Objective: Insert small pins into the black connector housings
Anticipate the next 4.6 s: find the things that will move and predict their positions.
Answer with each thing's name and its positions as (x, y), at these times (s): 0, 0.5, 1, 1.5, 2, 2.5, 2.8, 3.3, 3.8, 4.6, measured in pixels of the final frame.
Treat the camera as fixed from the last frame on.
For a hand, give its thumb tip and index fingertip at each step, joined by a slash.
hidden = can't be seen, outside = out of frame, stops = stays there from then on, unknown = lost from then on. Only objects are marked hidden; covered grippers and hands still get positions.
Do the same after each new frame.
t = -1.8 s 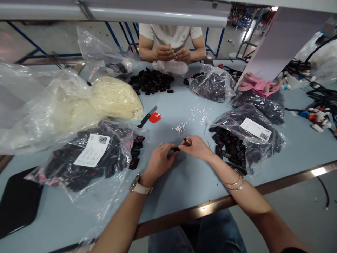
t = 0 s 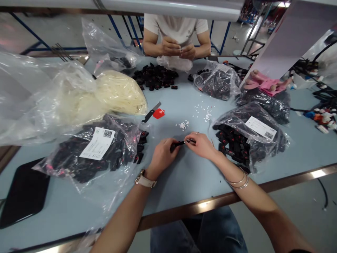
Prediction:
small black-handled snips: (191, 142) (186, 146) (184, 148) (189, 146) (192, 140) (194, 138) (191, 140) (188, 142) (186, 142) (192, 143)

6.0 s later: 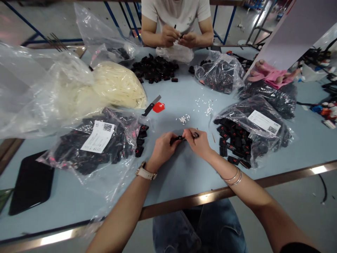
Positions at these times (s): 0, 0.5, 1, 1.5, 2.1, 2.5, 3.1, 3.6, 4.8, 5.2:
small black-handled snips: (193, 136) (193, 137) (192, 137) (193, 136) (194, 136) (194, 135) (193, 135) (196, 134) (218, 123) (219, 126)
right hand: (185, 131)/(183, 138) (185, 132)/(183, 139) (185, 132)/(183, 139) (186, 131)/(184, 137) (187, 131)/(184, 138) (187, 130)/(184, 137) (187, 130)/(184, 137) (190, 129)/(186, 136) (215, 124)/(217, 126) (220, 131)/(221, 129)

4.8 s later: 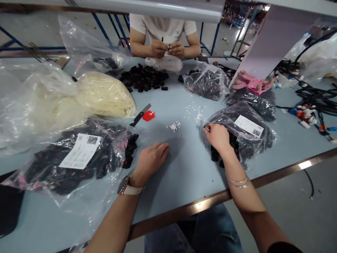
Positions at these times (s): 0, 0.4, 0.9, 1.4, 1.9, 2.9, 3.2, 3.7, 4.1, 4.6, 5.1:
small black-handled snips: (207, 129) (209, 131) (182, 143) (192, 133) (184, 120) (182, 143) (182, 144) (179, 147) (178, 148) (178, 148) (180, 146)
black connector housing: hidden hidden (180, 150) (173, 149) (173, 149) (169, 146) stops
left hand: (167, 149)/(167, 149) (167, 149)/(168, 149) (175, 153)/(178, 147) (173, 151)/(174, 149) (173, 150)/(174, 149) (169, 148)/(171, 145) (168, 147)/(170, 145) (168, 148)/(168, 146) (168, 149)/(169, 147) (170, 148)/(165, 145) (170, 148)/(165, 146)
right hand: (205, 129)/(207, 131) (211, 136)/(211, 134) (180, 153)/(177, 144) (183, 135)/(183, 137) (182, 123)/(180, 121) (177, 143)/(175, 145) (177, 145)/(173, 145) (176, 149)/(172, 148) (175, 149)/(172, 147) (178, 147)/(169, 145) (178, 146)/(169, 145)

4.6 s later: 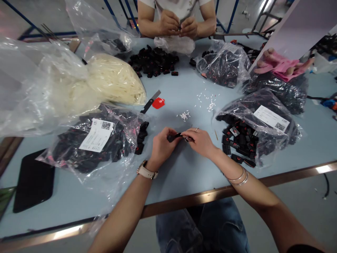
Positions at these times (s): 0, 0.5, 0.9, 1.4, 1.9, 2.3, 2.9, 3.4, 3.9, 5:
small black-handled snips: (189, 138) (190, 136) (193, 132) (188, 135) (186, 140) (201, 136) (196, 135) (194, 136) (191, 137) (194, 135)
right hand: (188, 138)/(180, 135) (188, 136)/(180, 135) (185, 134)/(180, 131) (185, 135)/(179, 133) (185, 137)/(179, 136) (192, 130)/(185, 128) (191, 129)/(188, 135) (188, 129)/(187, 138) (183, 130)/(186, 139) (187, 128)/(187, 136)

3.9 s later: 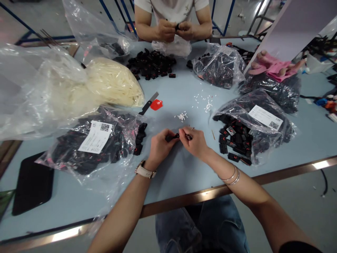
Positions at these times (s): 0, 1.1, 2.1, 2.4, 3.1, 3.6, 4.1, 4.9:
small black-handled snips: (188, 137) (191, 135) (192, 134) (189, 134) (192, 133) (193, 130) (191, 131) (202, 123)
black connector housing: (174, 136) (175, 135) (176, 135) (175, 135) (176, 136) (174, 137) (163, 137) (145, 136)
left hand: (177, 138)/(174, 138) (178, 137)/(174, 137) (178, 137)/(173, 138) (178, 137)/(173, 137) (178, 138)/(174, 138) (174, 139)/(177, 132) (144, 129)/(141, 119) (179, 139)/(180, 132)
right hand: (181, 131)/(183, 139) (184, 128)/(184, 136) (185, 128)/(185, 135) (182, 128)/(184, 136) (184, 127)/(185, 135) (195, 120)/(191, 128) (192, 123)/(189, 131) (204, 123)/(199, 119)

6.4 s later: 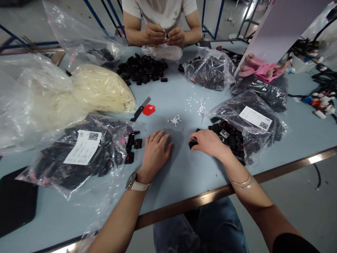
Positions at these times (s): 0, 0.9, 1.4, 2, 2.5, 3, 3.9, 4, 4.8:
small black-handled snips: hidden (196, 131) (191, 120) (180, 116) (187, 111) (181, 116) (187, 129) (186, 130) (178, 137)
black connector housing: (193, 144) (166, 140) (170, 140) (170, 139) (171, 139) (170, 139) (169, 139) (169, 139) (166, 141)
left hand: (172, 143)/(171, 136) (164, 143)/(166, 138) (165, 144)/(169, 137) (165, 143)/(171, 137) (165, 142)/(171, 137) (166, 142)/(171, 136) (169, 142)/(168, 140) stops
right hand: (192, 149)/(191, 143) (199, 132)/(197, 134) (187, 120)/(186, 119) (180, 116)/(182, 117) (185, 115)/(187, 117) (182, 117)/(184, 118) (180, 132)/(179, 133) (178, 134)/(177, 134) (174, 138)/(169, 138)

